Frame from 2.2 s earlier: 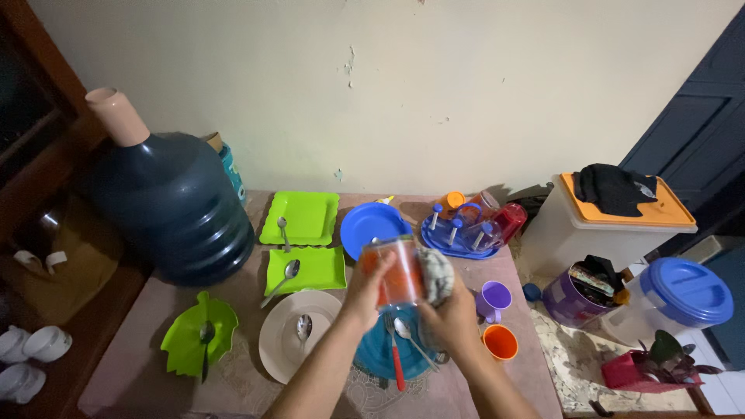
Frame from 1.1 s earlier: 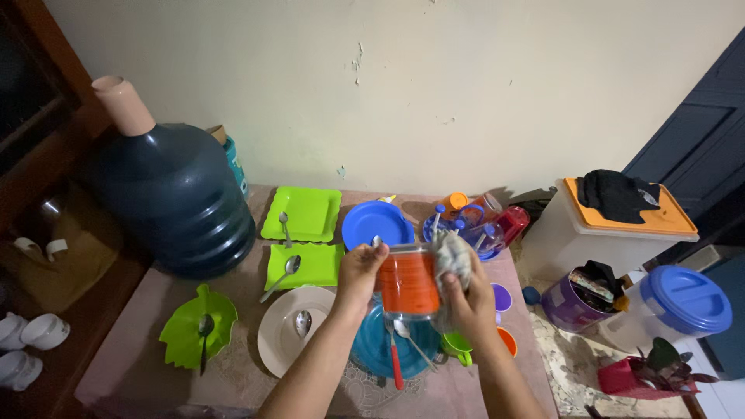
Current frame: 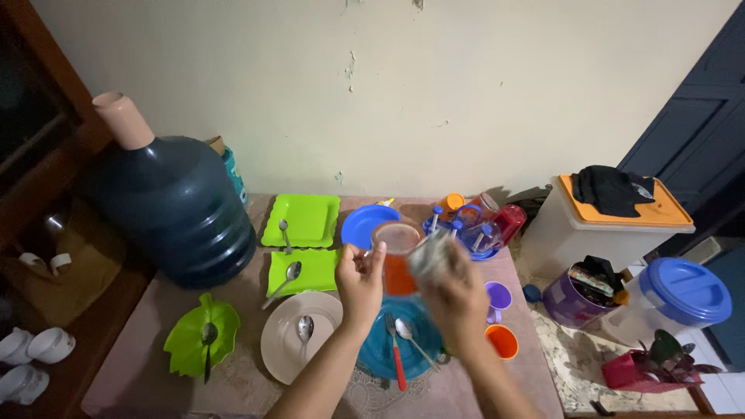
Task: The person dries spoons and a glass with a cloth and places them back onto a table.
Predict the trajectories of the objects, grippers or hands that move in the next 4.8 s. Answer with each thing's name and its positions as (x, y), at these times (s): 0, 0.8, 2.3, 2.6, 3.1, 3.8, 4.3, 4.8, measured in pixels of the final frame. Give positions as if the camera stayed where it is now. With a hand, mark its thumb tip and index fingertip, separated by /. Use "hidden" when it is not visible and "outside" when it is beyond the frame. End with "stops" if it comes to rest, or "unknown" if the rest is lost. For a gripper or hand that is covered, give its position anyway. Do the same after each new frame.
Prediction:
gray checkered cloth: (431, 257) (417, 275) (417, 289) (412, 288) (417, 294) (416, 295) (421, 286) (408, 295)
left hand: (381, 245)/(367, 263) (367, 247)/(359, 270) (350, 250)/(364, 259) (350, 253)/(363, 260) (347, 246)/(356, 260) (344, 242)/(357, 258) (358, 249)/(363, 249) (366, 246)/(371, 239)
right hand: (423, 279)/(429, 262) (419, 297)/(415, 275) (413, 313)/(418, 271) (425, 310)/(411, 274) (414, 320)/(418, 268) (427, 306)/(413, 283) (415, 296)/(412, 281) (405, 312)/(398, 283)

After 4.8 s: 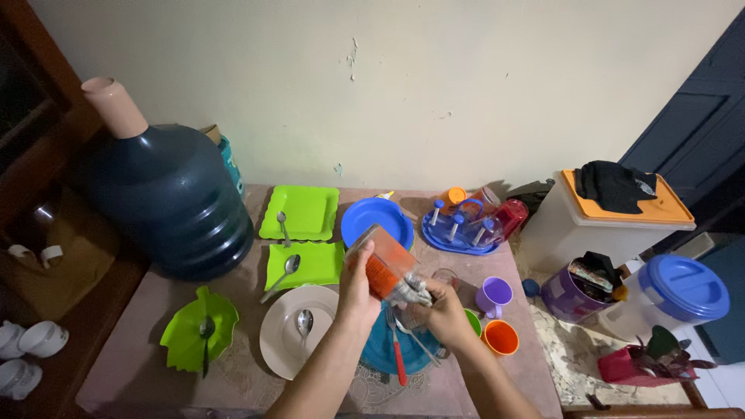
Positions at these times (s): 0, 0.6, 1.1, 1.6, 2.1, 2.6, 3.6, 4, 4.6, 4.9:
gray checkered cloth: (410, 293) (411, 302) (410, 302) (415, 295) (410, 299) (421, 292) (425, 301) (427, 289) (416, 301) (419, 292)
left hand: (366, 244)/(372, 237) (364, 243)/(373, 236) (360, 245)/(369, 237) (371, 245)/(375, 241) (366, 243)/(372, 240) (373, 250)/(380, 243) (389, 250)/(390, 236) (384, 248)/(382, 235) (382, 240)/(389, 237) (389, 245)/(389, 241)
right hand: (406, 311)/(399, 282) (403, 311)/(401, 291) (406, 308)/(403, 294) (400, 307)/(397, 290) (410, 312)/(400, 292) (414, 305)/(410, 289) (417, 306)/(414, 290) (418, 295)/(419, 268) (411, 297)/(414, 278) (407, 303)/(408, 296)

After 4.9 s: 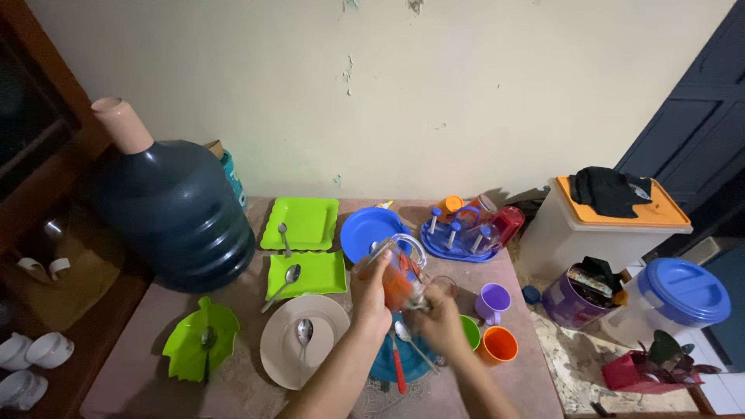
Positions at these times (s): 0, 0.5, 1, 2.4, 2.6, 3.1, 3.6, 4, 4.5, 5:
clear glass mug with orange print: (391, 275) (396, 268) (401, 268) (399, 272) (396, 271) (408, 272) (409, 267) (412, 268) (409, 269) (393, 270)
gray checkered cloth: (417, 299) (416, 299) (425, 312) (421, 322) (418, 313) (433, 312) (429, 310) (423, 303) (427, 314) (413, 309)
left hand: (386, 253)/(386, 249) (381, 253)/(382, 242) (397, 257)/(397, 250) (389, 275)/(400, 255) (391, 264)/(389, 255) (398, 284)/(387, 251) (380, 260)/(368, 257) (374, 259)/(373, 265) (369, 260)/(373, 243) (375, 257)/(387, 253)
right hand: (405, 310)/(406, 303) (411, 302)/(410, 288) (419, 304)/(416, 289) (421, 301)/(412, 281) (413, 307)/(409, 290) (425, 309)/(423, 290) (418, 304)/(419, 286) (429, 311)/(422, 293) (424, 308)/(421, 287) (415, 316)/(415, 282)

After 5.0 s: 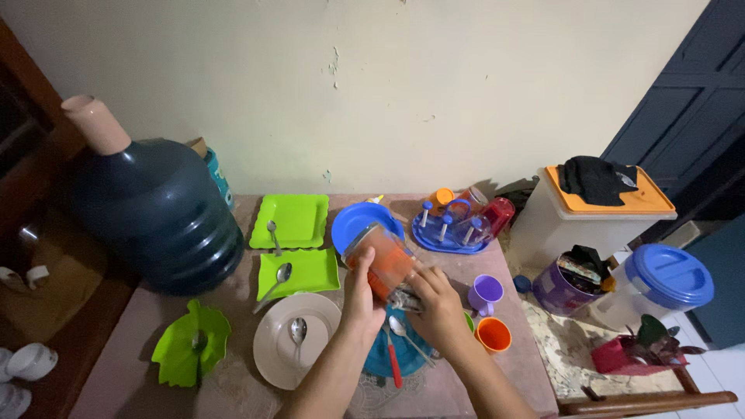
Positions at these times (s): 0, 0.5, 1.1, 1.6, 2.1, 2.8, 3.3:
clear glass mug with orange print: (384, 262) (385, 257) (383, 264) (388, 265) (380, 256) (420, 248) (426, 238)
gray checkered cloth: (405, 300) (410, 302) (409, 306) (413, 306) (414, 302) (475, 246) (502, 257)
left hand: (366, 250)/(378, 245) (362, 248)/(373, 239) (365, 254)/(383, 242) (377, 259)/(386, 246) (357, 250)/(378, 238) (413, 237)/(421, 236) (411, 218)/(428, 226)
right hand: (408, 308)/(407, 274) (403, 295)/(400, 281) (406, 298)/(399, 283) (404, 301)/(400, 284) (427, 303)/(412, 291) (480, 271)/(480, 251) (505, 279)/(514, 260)

